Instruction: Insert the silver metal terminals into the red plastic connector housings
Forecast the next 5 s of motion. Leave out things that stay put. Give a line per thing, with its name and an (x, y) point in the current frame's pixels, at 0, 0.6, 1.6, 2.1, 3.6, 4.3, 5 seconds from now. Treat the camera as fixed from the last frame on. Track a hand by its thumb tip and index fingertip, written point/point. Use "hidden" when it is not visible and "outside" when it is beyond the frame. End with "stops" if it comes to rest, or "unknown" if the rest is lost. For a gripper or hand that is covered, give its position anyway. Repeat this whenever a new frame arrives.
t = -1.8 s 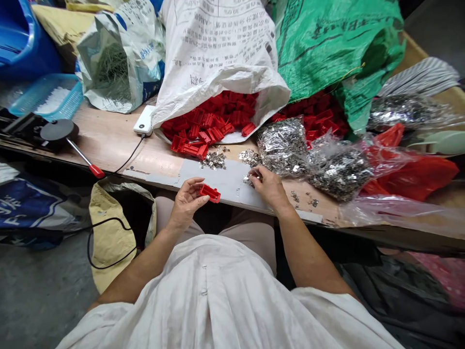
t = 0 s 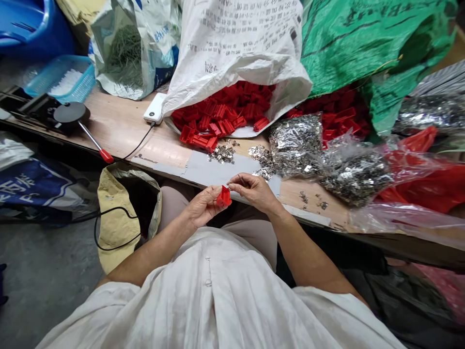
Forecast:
right hand: (229, 186)/(229, 187) (229, 188)/(228, 189) (228, 200)/(225, 198) (228, 197)/(230, 195) (234, 189)/(229, 194) (227, 198)/(228, 209) (226, 201)/(227, 209)

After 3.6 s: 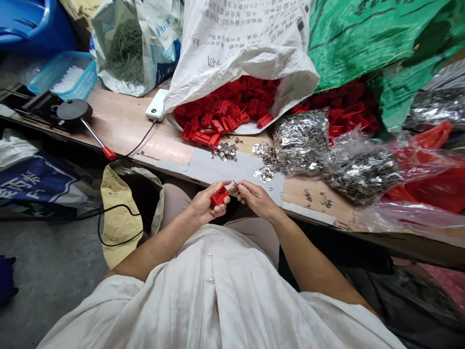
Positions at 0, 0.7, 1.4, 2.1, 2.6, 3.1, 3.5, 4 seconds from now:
red plastic connector housing: (219, 196) (219, 197) (220, 200) (221, 200) (215, 196) (200, 185) (200, 180) (208, 181)
left hand: (222, 185)/(230, 185) (219, 184)/(222, 194) (222, 184)/(222, 194) (224, 183)/(221, 193) (215, 180)/(217, 189) (196, 170)/(204, 177) (209, 178)/(204, 175) (214, 185)/(212, 177)
right hand: (236, 187)/(231, 192) (229, 196)/(230, 207) (229, 198)/(229, 206) (228, 196)/(229, 200) (226, 194)/(226, 200) (217, 162)/(217, 160) (217, 158)/(217, 157) (215, 159)/(215, 156)

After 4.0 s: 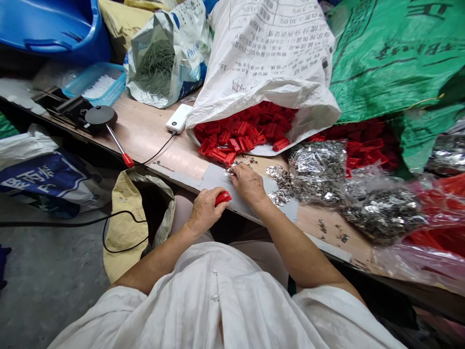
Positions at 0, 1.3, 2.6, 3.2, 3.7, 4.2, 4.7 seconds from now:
red plastic connector housing: (222, 198) (245, 199) (250, 198) (244, 200) stops
small silver metal terminal: (229, 171) (250, 193) (251, 192) hidden hidden hidden hidden
left hand: (228, 203)/(227, 194) (245, 205)/(244, 201) (246, 204)/(250, 198) (241, 202)/(247, 198) (243, 201)/(246, 196) (240, 200)/(245, 191) (239, 200)/(243, 193)
right hand: (231, 176)/(230, 173) (256, 195)/(250, 193) (254, 196)/(249, 193) (253, 199)/(251, 207) (251, 198)/(250, 204) (251, 201)/(249, 206) (253, 201)/(251, 208)

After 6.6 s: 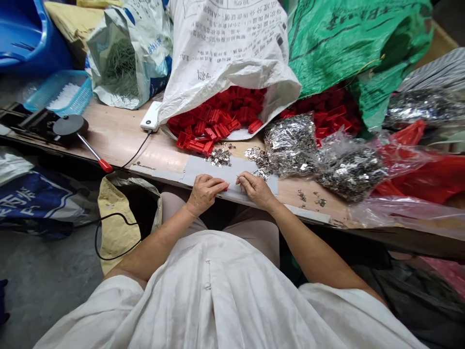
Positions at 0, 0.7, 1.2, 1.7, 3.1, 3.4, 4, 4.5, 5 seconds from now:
red plastic connector housing: (225, 187) (221, 185) (186, 182) (151, 207) hidden hidden hidden hidden hidden
red plastic connector housing: hidden hidden hidden hidden (190, 151) (205, 173) (221, 195) (224, 198) (225, 205)
small silver metal terminal: hidden hidden hidden hidden hidden (245, 177) (227, 185) (226, 187) hidden
left hand: (219, 188)/(229, 184) (223, 187)/(223, 171) (185, 188)/(186, 177) (156, 205)/(149, 195) (191, 155)/(193, 152) (203, 167)/(202, 163) (221, 186)/(220, 192) (223, 188)/(225, 191) (227, 196)/(231, 197)
right hand: (240, 178)/(237, 185) (233, 186)/(232, 190) (244, 181)/(240, 182) (259, 183)/(256, 178) (254, 182)/(253, 182) (247, 179)/(245, 176) (230, 186)/(227, 185) (231, 189)/(226, 188) (229, 198)/(224, 199)

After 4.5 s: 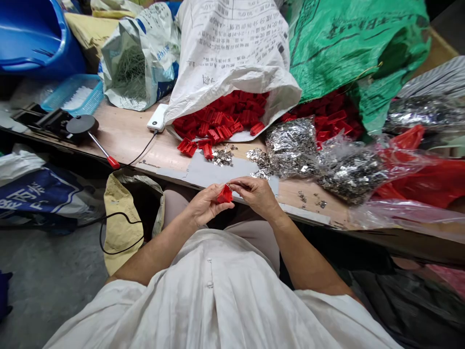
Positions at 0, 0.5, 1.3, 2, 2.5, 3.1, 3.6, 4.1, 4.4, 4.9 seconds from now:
red plastic connector housing: (225, 195) (226, 203) (218, 200) (220, 205) (220, 204) (210, 197) (204, 195) (208, 196) (208, 197) (212, 188)
left hand: (224, 186)/(226, 189) (227, 193)/(231, 194) (221, 184)/(228, 191) (222, 186)/(224, 198) (222, 186)/(223, 196) (208, 180)/(212, 189) (202, 181)/(207, 189) (210, 182)/(210, 186) (210, 183)/(210, 187) (221, 191)/(217, 185)
right hand: (232, 187)/(227, 186) (229, 195)/(225, 196) (234, 194)/(229, 196) (228, 202)/(229, 211) (228, 200)/(230, 209) (227, 180)/(227, 182) (225, 167)/(224, 166) (234, 168)/(232, 169) (234, 168)/(232, 168) (229, 172)/(229, 172)

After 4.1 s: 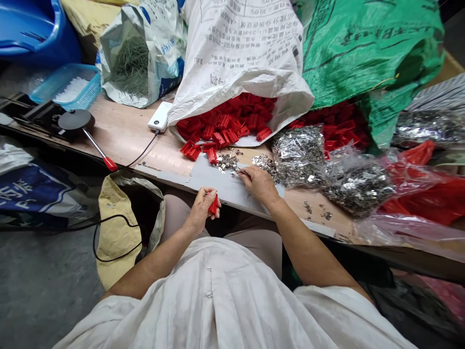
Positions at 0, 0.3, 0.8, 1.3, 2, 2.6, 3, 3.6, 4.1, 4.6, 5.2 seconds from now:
red plastic connector housing: (214, 205) (214, 205) (218, 197) (231, 190) stops
small silver metal terminal: (238, 172) (236, 173) (232, 178) (236, 181) (238, 184) (237, 183) hidden hidden hidden hidden hidden
left hand: (216, 190)/(215, 194) (217, 192)/(215, 195) (228, 200)/(223, 193) (233, 193)/(232, 188) (235, 195)/(235, 188) (235, 194)/(235, 188) (235, 194)/(234, 187) (235, 195)/(236, 186) (229, 196)/(237, 190) stops
right hand: (240, 175)/(238, 175) (240, 174)/(237, 174) (234, 178)/(234, 178) (241, 183)/(237, 181) (242, 184)/(236, 181) (241, 185)/(235, 184) (241, 185)/(235, 183) (240, 185)/(234, 183) (243, 190)/(240, 194) stops

